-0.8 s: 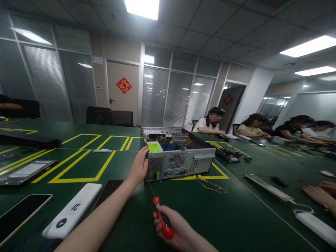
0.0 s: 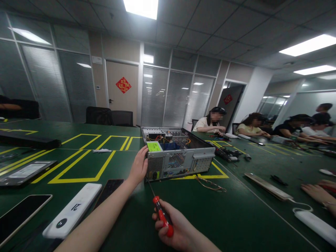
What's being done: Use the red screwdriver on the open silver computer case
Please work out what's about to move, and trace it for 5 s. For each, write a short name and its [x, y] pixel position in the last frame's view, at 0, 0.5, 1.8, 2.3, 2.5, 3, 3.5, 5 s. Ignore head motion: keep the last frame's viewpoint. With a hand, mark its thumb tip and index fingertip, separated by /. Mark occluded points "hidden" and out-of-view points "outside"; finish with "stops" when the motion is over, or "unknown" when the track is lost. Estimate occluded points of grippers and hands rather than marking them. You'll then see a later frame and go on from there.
red and black screwdriver: [161, 211] [161, 211] [162, 210] [165, 212] [167, 209] [167, 209] [167, 210] [158, 212]
right hand: [160, 200]/[155, 209] [159, 200]/[155, 210] [160, 200]/[157, 207] [165, 200]/[160, 205] [168, 199]/[163, 202] [167, 199]/[162, 202] [167, 200]/[162, 204] [161, 202]/[154, 203]

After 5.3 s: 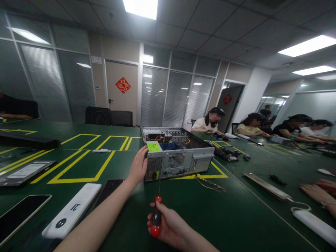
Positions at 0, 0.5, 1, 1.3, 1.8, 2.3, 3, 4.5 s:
red and black screwdriver: [157, 211] [175, 209] [169, 208] [175, 207] [172, 210] [173, 206] [169, 206] [167, 210]
right hand: [158, 201]/[152, 205] [170, 196]/[165, 203] [174, 211]/[166, 202] [170, 201]/[170, 209] [175, 217]/[169, 206] [171, 210]/[169, 208] [169, 213]/[165, 208] [172, 225]/[163, 208]

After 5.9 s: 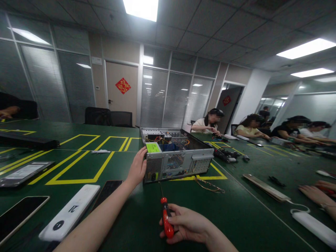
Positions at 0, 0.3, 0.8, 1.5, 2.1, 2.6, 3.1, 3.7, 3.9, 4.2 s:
red and black screwdriver: [166, 213] [166, 215] [162, 203] [160, 200] [161, 200] [163, 194] [163, 194] [155, 196] [163, 193] [158, 197]
right hand: [169, 221]/[162, 206] [169, 227]/[161, 208] [166, 218]/[156, 191] [165, 212]/[154, 188] [166, 212]/[155, 187] [169, 198]/[158, 194] [159, 187]/[156, 193] [164, 210]/[150, 188] [164, 195]/[157, 198] [162, 197]/[148, 193]

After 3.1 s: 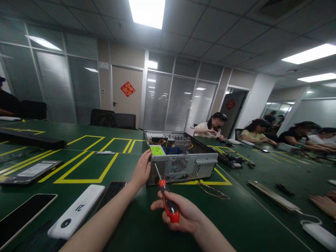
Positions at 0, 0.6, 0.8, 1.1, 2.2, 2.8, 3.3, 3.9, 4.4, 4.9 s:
red and black screwdriver: [167, 197] [159, 199] [167, 197] [162, 200] [164, 197] [164, 200] [185, 196] [183, 209] stops
right hand: [164, 190]/[160, 196] [169, 213]/[154, 191] [168, 199]/[162, 201] [166, 201]/[153, 196] [170, 199]/[158, 197] [168, 204]/[156, 201] [182, 198]/[182, 195] [184, 212]/[184, 211] [182, 210]/[182, 209] [182, 211]/[182, 209]

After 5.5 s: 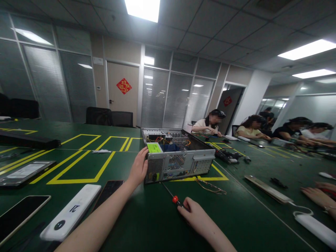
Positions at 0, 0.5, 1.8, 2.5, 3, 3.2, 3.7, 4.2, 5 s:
red and black screwdriver: [180, 204] [181, 203] [180, 211] [178, 211] [178, 211] [175, 212] [176, 211] stops
right hand: [179, 207]/[183, 210] [182, 210]/[183, 206] [177, 203]/[179, 206] [174, 201]/[170, 208] [174, 203]/[172, 210] [174, 202]/[167, 207] [174, 201]/[170, 211] stops

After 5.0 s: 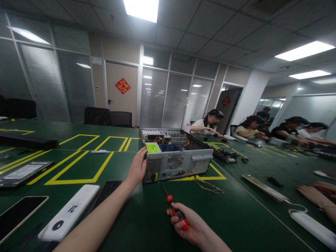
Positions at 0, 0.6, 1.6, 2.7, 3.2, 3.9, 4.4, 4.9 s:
red and black screwdriver: [175, 209] [176, 210] [175, 205] [173, 210] [176, 206] [169, 196] [168, 195] [164, 196]
right hand: [172, 203]/[170, 209] [172, 200]/[172, 207] [175, 196]/[172, 200] [171, 198]/[166, 204] [174, 196]/[171, 199] [165, 181]/[160, 188] [165, 179]/[160, 186] [164, 180]/[154, 185]

